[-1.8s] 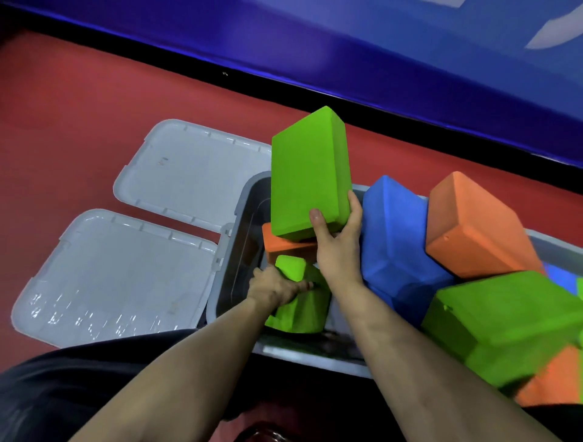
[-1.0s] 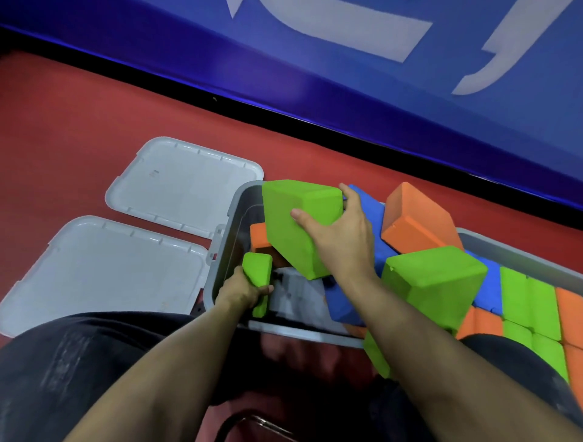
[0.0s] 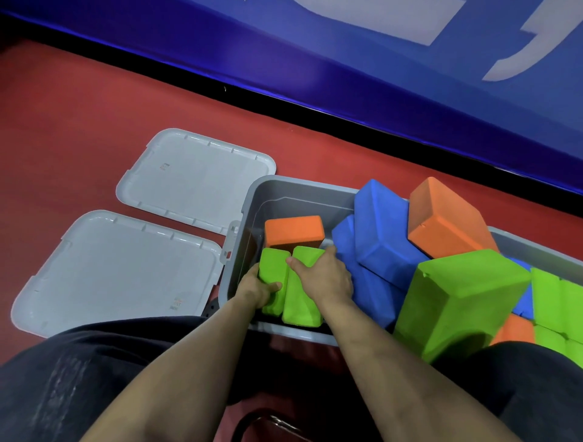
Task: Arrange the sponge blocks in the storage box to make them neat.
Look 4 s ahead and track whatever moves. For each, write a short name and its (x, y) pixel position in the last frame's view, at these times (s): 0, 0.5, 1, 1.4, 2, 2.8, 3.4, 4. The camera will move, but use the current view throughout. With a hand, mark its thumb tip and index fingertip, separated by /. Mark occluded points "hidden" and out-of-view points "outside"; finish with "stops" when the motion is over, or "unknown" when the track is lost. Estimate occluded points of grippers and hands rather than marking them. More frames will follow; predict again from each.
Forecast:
orange sponge block: (293, 231) (293, 231) (293, 231) (293, 231) (293, 231) (293, 231) (293, 231) (309, 219)
left hand: (281, 286)/(268, 270) (285, 283)/(266, 263) (281, 288)/(258, 251) (283, 293)/(270, 253) (292, 276)/(270, 257) (287, 268)/(253, 256) (301, 213)/(284, 189) (305, 242)/(293, 218)
right hand: (289, 254)/(328, 248) (296, 267)/(330, 251) (295, 269)/(317, 268) (298, 273)/(321, 276) (292, 268)/(312, 276) (295, 266)/(322, 275) (307, 218)/(320, 182) (324, 208)/(331, 179)

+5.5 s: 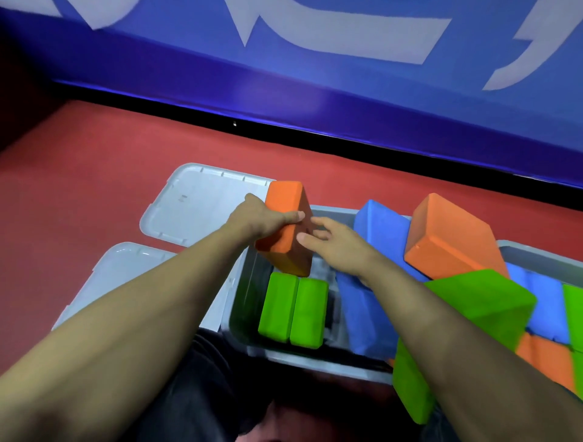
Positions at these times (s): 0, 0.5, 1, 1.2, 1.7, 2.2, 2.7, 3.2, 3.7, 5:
orange sponge block: (287, 226) (300, 230) (286, 240) (284, 240) (288, 246) stops
green sponge block: (474, 319) (474, 319) (474, 319) (474, 319) (474, 319) (474, 319) (444, 350) (441, 346) (341, 256) (319, 223)
left hand: (308, 211)/(262, 209) (300, 222)/(286, 223) (281, 247)/(272, 239) (277, 247)/(270, 240) (281, 255)/(276, 251) (280, 231)/(270, 241) (403, 242)/(387, 232) (387, 236)/(373, 230) (279, 171)/(283, 192) (287, 192)/(303, 209)
right hand: (298, 238)/(311, 220) (299, 249)/(311, 231) (278, 257)/(297, 247) (272, 256)/(296, 248) (285, 261)/(295, 263) (279, 249)/(293, 234) (409, 275)/(410, 242) (447, 332)/(425, 274) (348, 212)/(371, 227) (301, 193)/(336, 201)

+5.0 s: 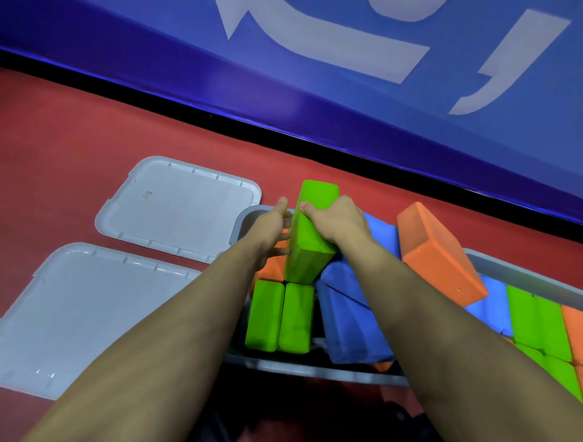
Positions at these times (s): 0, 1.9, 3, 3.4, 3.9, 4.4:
green sponge block: (312, 230) (298, 248) (349, 270) stops
blue sponge block: (381, 239) (381, 239) (351, 260) (366, 261) (337, 233) (276, 239)
orange sponge block: (437, 253) (437, 253) (430, 253) (430, 250) (430, 249) (346, 212)
left hand: (286, 198)/(299, 216) (270, 261)/(265, 253) (328, 247)/(302, 254) (332, 264)/(327, 283) (291, 233)/(287, 248) (238, 251)/(221, 262)
right hand: (301, 200)/(331, 209) (293, 241)/(315, 216) (444, 222)/(480, 224) (450, 251)/(448, 273) (439, 253)/(442, 266) (362, 233)/(360, 231)

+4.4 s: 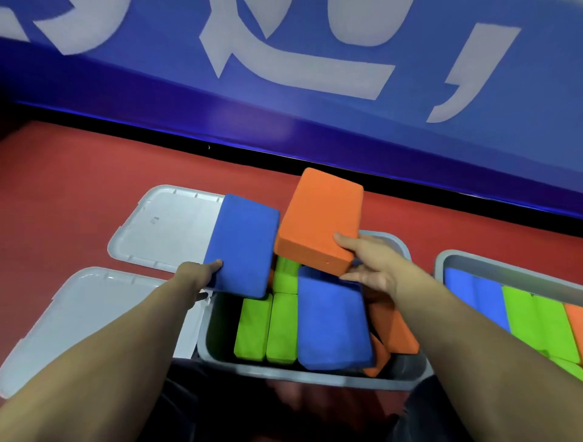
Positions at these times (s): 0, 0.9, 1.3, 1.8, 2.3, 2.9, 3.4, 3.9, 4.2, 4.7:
blue sponge block: (242, 245) (210, 223) (222, 213) (215, 239) stops
orange sponge block: (320, 220) (249, 235) (264, 243) stops
blue sponge block: (332, 321) (332, 321) (332, 321) (334, 311) (331, 315) (351, 311) (328, 308) (336, 290) (347, 301) (355, 237)
left hand: (223, 262)/(210, 274) (239, 235)/(210, 233) (255, 241)/(222, 222) (258, 249)/(235, 207) (270, 260)/(261, 221) (274, 262)/(264, 224) (275, 263)/(266, 224) (274, 262)/(265, 224) (275, 262)/(267, 225) (293, 233)/(279, 211)
right hand: (331, 237)/(333, 236) (255, 254)/(277, 249) (281, 251)/(293, 252) (323, 278)/(357, 252) (328, 284)/(353, 263) (346, 280)/(364, 236) (328, 281)/(348, 238) (341, 264)/(364, 221) (351, 274)/(374, 234) (372, 227)/(421, 231)

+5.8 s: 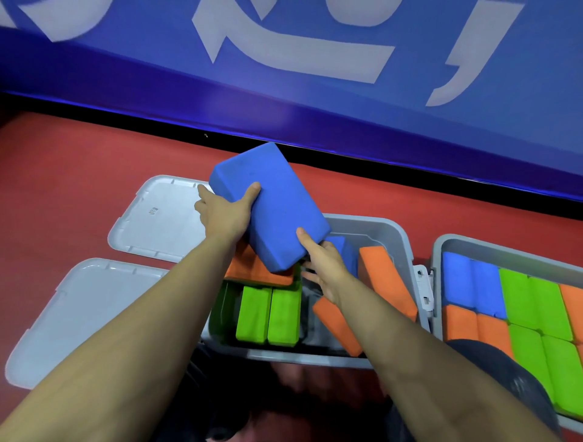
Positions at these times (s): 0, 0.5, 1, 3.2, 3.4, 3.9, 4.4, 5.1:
orange sponge block: (252, 262) (252, 262) (259, 239) (259, 227) stops
blue sponge block: (271, 206) (283, 211) (300, 206) (416, 234) stops
orange sponge block: (337, 326) (337, 326) (337, 326) (326, 307) (322, 310) (313, 313) stops
blue sponge block: (343, 252) (343, 252) (343, 252) (343, 252) (343, 252) (343, 252) (327, 245) (333, 249)
left hand: (259, 183)/(202, 184) (284, 191)/(234, 185) (281, 242)/(242, 206) (296, 254)/(282, 211) stops
right hand: (295, 229)/(300, 237) (303, 235)/(308, 243) (318, 233)/(316, 236) (315, 301)/(339, 285) (309, 300)/(344, 293) (296, 312)/(328, 302) (311, 257)/(318, 244) (317, 257)/(338, 252)

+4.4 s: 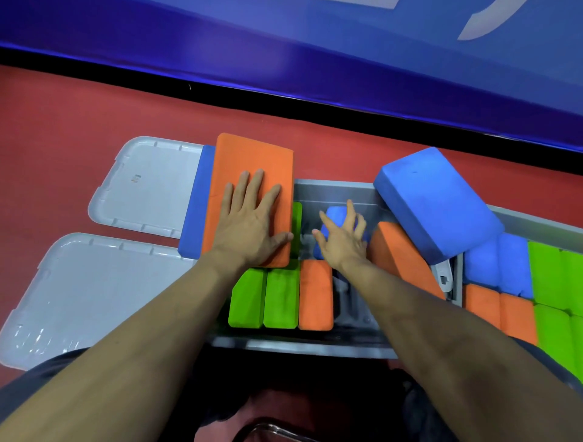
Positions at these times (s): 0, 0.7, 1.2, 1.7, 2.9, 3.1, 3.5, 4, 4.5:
orange sponge block: (251, 200) (251, 200) (251, 200) (251, 200) (326, 165) (352, 158) (323, 157) (303, 157) (309, 148)
blue sponge block: (334, 228) (340, 228) (319, 227) (313, 229) (312, 238) stops
orange sponge block: (403, 260) (403, 260) (403, 260) (403, 260) (403, 260) (403, 260) (391, 289) (373, 268) (375, 260)
left hand: (292, 230)/(275, 179) (293, 230)/(276, 178) (292, 231)/(276, 179) (289, 229)/(274, 181) (317, 174)/(254, 163) (363, 194)/(349, 182) (334, 177)/(308, 175) (316, 165)/(277, 166) (319, 153)/(281, 157)
right hand: (313, 233)/(321, 217) (320, 232)/(344, 226) (303, 239)/(325, 229) (300, 239)/(315, 232) (349, 192)/(335, 206) (384, 189)/(355, 201) (379, 235)/(385, 239) (351, 304)/(398, 276) (366, 267)/(403, 262)

